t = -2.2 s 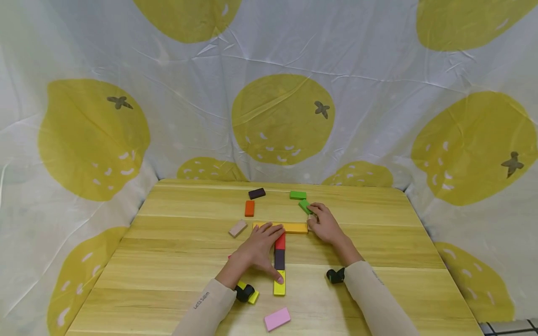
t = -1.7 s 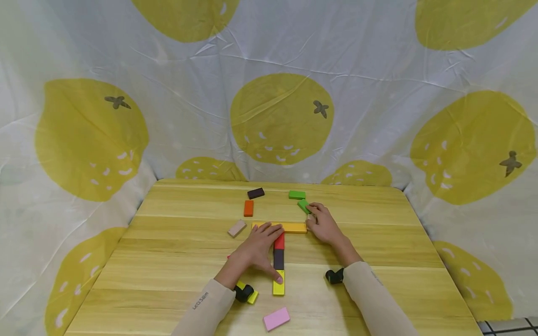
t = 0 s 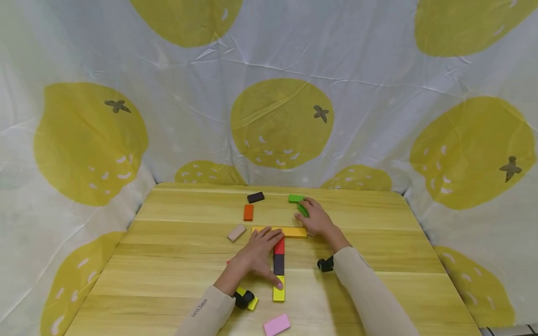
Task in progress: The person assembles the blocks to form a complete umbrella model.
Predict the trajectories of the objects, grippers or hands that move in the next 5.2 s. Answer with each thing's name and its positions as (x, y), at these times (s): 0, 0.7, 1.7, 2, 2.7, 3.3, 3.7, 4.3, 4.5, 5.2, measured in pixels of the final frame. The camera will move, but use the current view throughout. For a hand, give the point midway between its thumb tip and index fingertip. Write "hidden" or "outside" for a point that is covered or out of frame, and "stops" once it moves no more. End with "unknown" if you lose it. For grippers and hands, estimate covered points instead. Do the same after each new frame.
right hand: (293, 207) (285, 207) (286, 211) (286, 212) (286, 212) (291, 214) (296, 220) stops

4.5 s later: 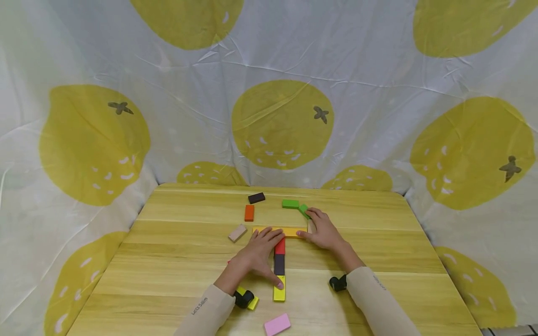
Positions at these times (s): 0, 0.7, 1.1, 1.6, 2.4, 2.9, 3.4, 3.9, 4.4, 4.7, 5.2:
plain wooden block: (237, 232) (237, 232) (237, 232) (237, 232) (239, 232) (244, 231) (246, 226) stops

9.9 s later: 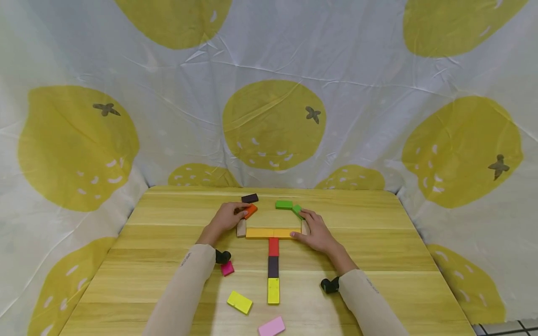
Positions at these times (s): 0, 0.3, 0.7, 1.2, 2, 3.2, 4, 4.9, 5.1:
left hand: (243, 210) (243, 210) (243, 210) (237, 213) (236, 222) (240, 213) (242, 209) (235, 198) (237, 199)

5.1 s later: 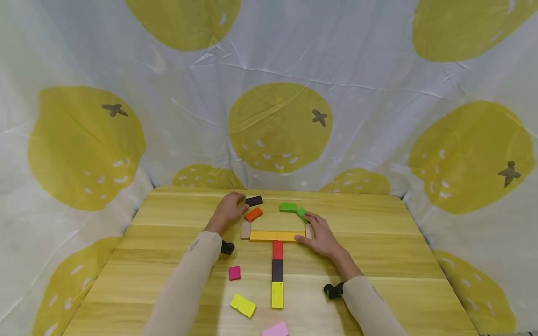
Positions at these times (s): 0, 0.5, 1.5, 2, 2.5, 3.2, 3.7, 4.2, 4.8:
black block: (254, 201) (256, 201) (271, 207) (270, 208) (271, 208) (271, 207) (270, 207) hidden hidden
left hand: (241, 201) (246, 203) (262, 209) (264, 211) (263, 217) stops

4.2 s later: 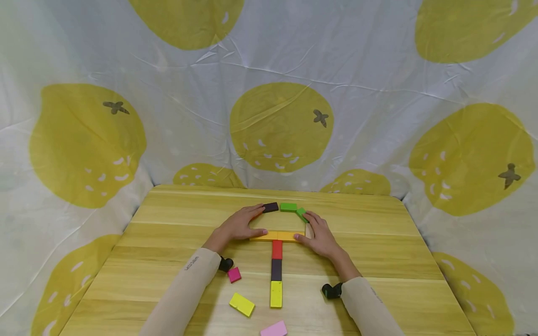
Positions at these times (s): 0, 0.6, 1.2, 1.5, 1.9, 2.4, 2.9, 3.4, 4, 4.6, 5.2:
right hand: (294, 225) (289, 217) (284, 218) (282, 218) (281, 218) (291, 215) (294, 219) (295, 220) (293, 232) (291, 243) (281, 263)

